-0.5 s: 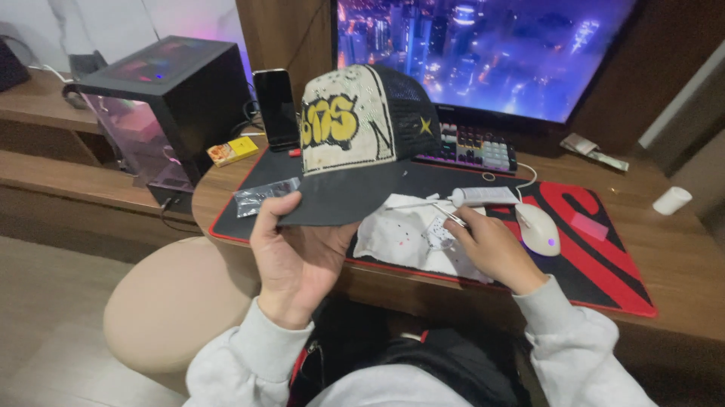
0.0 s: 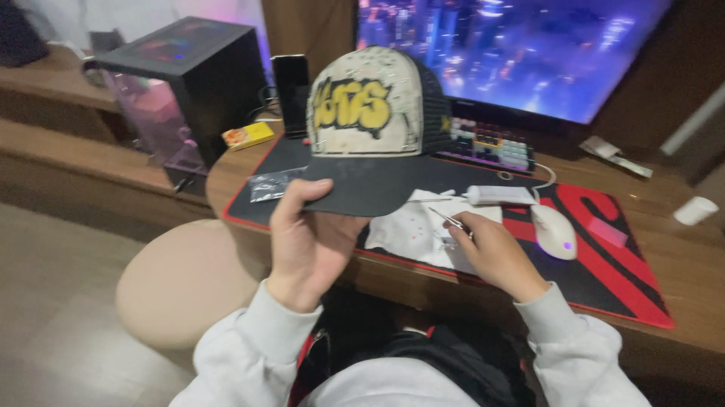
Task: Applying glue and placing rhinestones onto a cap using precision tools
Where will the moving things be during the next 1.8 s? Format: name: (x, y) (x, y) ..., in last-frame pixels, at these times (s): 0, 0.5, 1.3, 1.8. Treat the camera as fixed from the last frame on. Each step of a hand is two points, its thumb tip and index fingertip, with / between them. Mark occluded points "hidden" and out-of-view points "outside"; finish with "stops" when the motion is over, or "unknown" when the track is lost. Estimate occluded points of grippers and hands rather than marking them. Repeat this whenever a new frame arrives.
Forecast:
black and cream cap with yellow graffiti lettering: (365, 127) (378, 127) (352, 114) (368, 134)
metal tweezers: (450, 219) (443, 211) (431, 198) hidden
left hand: (331, 176)/(342, 153) (336, 176)/(345, 151) (301, 192)/(314, 132) (352, 204)/(338, 163)
right hand: (451, 230)/(448, 223) (399, 206)/(409, 205) (479, 233)/(488, 238) (491, 214)/(496, 209)

